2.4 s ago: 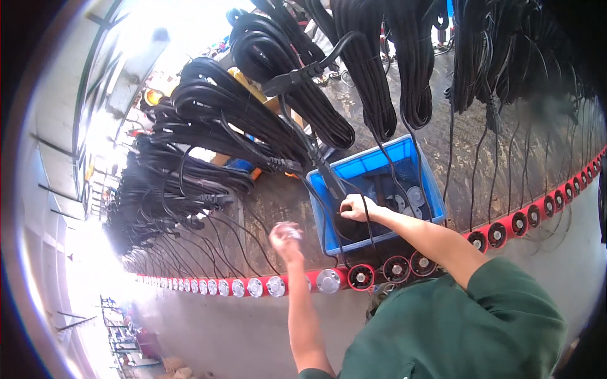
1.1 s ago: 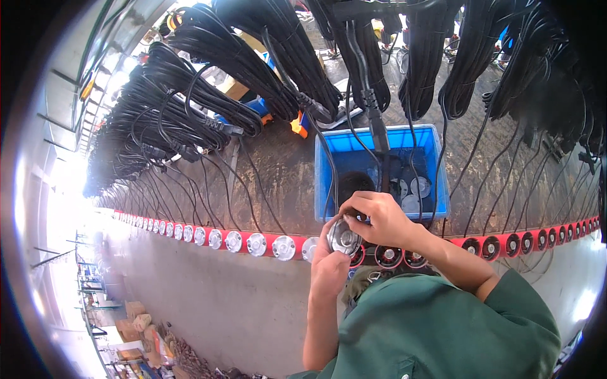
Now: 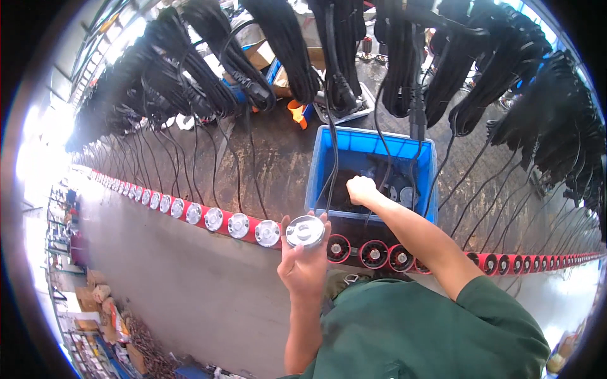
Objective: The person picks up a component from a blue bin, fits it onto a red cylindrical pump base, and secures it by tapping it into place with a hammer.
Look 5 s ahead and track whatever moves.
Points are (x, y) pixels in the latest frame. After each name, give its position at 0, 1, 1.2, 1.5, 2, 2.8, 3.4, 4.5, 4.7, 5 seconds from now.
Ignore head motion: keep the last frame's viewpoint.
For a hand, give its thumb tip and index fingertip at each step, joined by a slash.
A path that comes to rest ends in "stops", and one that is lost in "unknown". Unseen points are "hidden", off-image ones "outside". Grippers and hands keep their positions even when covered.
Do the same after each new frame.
round silver metal end cap: (305, 231) (273, 264) (275, 263) (273, 260) (280, 259) (307, 263) (341, 246) stops
left hand: (299, 249)/(285, 216) (267, 271)/(256, 250) (268, 269)/(258, 248) (266, 267)/(256, 245) (271, 263)/(265, 242) (302, 267)/(294, 245) (324, 263)/(320, 246) (353, 261)/(321, 238) stops
right hand: (355, 194)/(355, 191) (358, 185)/(358, 185) (357, 182)/(357, 183) (359, 208)/(359, 209) (343, 254)/(334, 242) (353, 221)/(352, 213) (356, 251)/(350, 239) (347, 247)/(346, 240) (355, 241)/(350, 232) (358, 250)/(350, 240)

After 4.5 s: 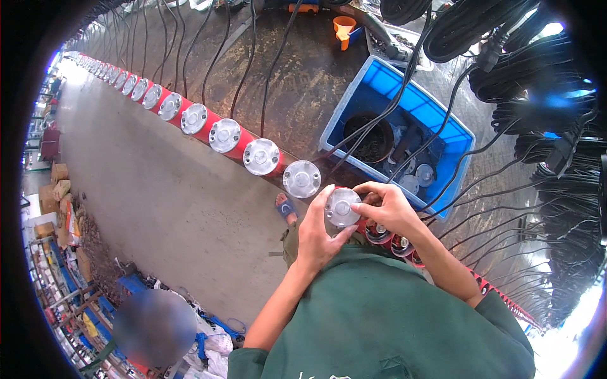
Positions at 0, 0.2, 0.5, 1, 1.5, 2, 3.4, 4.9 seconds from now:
dark-handled hammer: (405, 147) (405, 147) (405, 147) (405, 147) (405, 147) (405, 147) (398, 147) (377, 210)
left hand: (354, 226)/(329, 186) (355, 224)/(329, 188) (353, 224)/(332, 190) (349, 222)/(337, 194) (349, 223)/(340, 198) (348, 223)/(342, 202) (358, 213)/(332, 182) (361, 212)/(336, 183)
right hand: (353, 208)/(352, 197) (363, 203)/(360, 190) (361, 214)/(355, 198) (359, 211)/(354, 199) (359, 208)/(354, 199) (362, 200)/(357, 192) (397, 141)/(398, 144) (375, 232)/(380, 227)

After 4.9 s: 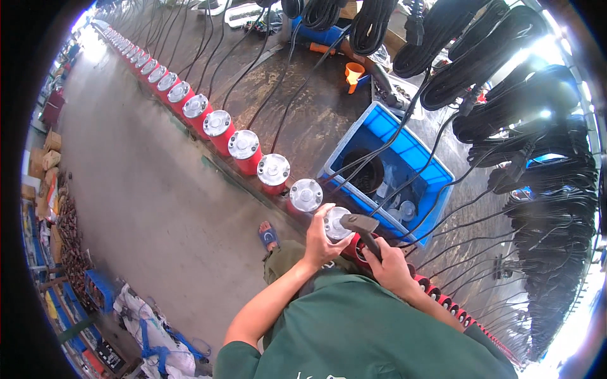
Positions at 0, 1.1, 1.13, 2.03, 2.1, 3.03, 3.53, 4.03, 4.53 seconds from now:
round silver metal end cap: (338, 224) (342, 223) (342, 223) (332, 219) (332, 219) (344, 230) (349, 231) stops
dark-handled hammer: (365, 233) (364, 233) (364, 231) (386, 185) (386, 185) hidden hidden hidden hidden
left hand: (351, 235)/(332, 206) (355, 235)/(334, 205) (356, 236)/(334, 205) (347, 222)/(334, 206) (347, 222)/(334, 206) (357, 243)/(343, 212) (359, 245)/(345, 213) stops
right hand: (363, 251)/(368, 248) (365, 250)/(372, 250) (364, 250)/(371, 250) (389, 192)/(411, 192) (387, 190)/(408, 194) (410, 242)/(404, 225) (417, 229)/(398, 215) (421, 233)/(400, 218) (416, 224)/(401, 213)

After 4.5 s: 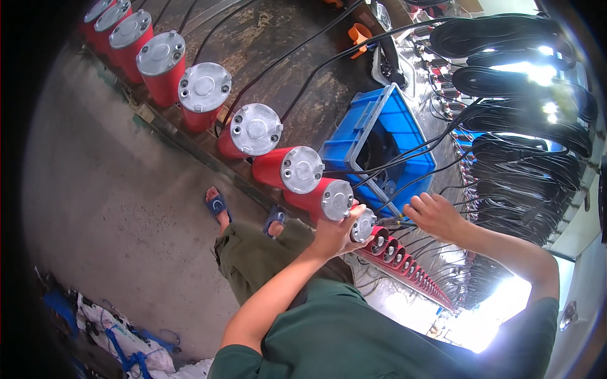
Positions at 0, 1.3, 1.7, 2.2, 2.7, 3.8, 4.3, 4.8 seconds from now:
pliers with green and yellow handles: (395, 223) (391, 232) (391, 232) (392, 228) (392, 235) (380, 236) (381, 227) (376, 247)
right hand: (420, 218)/(411, 208) (408, 250)/(406, 234) (398, 264)/(402, 250) (417, 238)/(411, 228) (410, 257)/(406, 230) (403, 260)/(397, 243) (406, 234)/(403, 223) (381, 273)/(386, 264)

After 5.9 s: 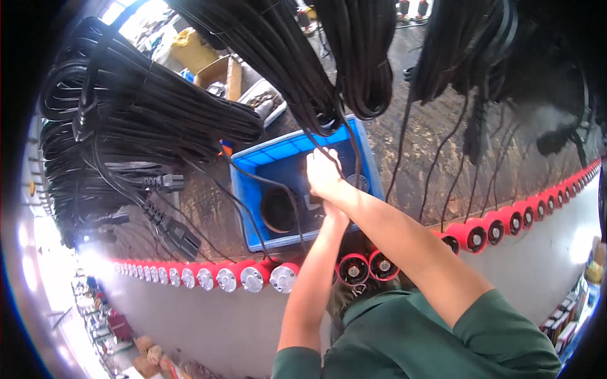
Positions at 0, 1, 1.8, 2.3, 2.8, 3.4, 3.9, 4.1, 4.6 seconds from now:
round silver metal end cap: hidden (274, 248) (266, 261) (294, 275) (292, 278) (269, 279) (261, 300) (260, 305) (263, 301)
left hand: (346, 193)/(344, 185) (267, 253)/(265, 248) (249, 263)/(258, 243) (285, 280)/(286, 250) (299, 294)/(286, 252) (281, 292)/(251, 269) (254, 313)/(242, 288) (250, 317)/(241, 296) (249, 308)/(247, 295)
right hand: (313, 181)/(314, 161) (289, 212)/(285, 207) (294, 192)/(296, 187) (293, 262)/(289, 252) (290, 258)/(288, 251) (303, 205)/(302, 201) (306, 193)/(308, 190) (303, 195)/(306, 193) (306, 199)/(305, 196)

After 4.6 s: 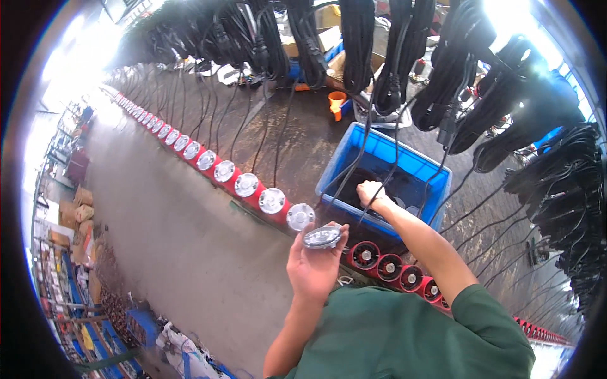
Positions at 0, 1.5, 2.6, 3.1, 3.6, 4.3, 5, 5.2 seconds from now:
round silver metal end cap: (322, 237) hidden hidden hidden hidden (332, 285) (332, 280) (344, 281)
left hand: (300, 235)/(313, 222) (362, 272)/(346, 260) (356, 262)/(342, 246) (352, 267)/(342, 247) (348, 269)/(336, 254) (330, 271)/(335, 264) (315, 264)/(329, 261) (326, 267)/(342, 264)
right hand: (363, 199)/(363, 196) (380, 242)/(382, 241) (379, 251)/(382, 251) (380, 252)/(381, 252) (359, 261)/(358, 246) (358, 262)/(357, 247) (360, 282)/(361, 261) (358, 294)/(355, 283)

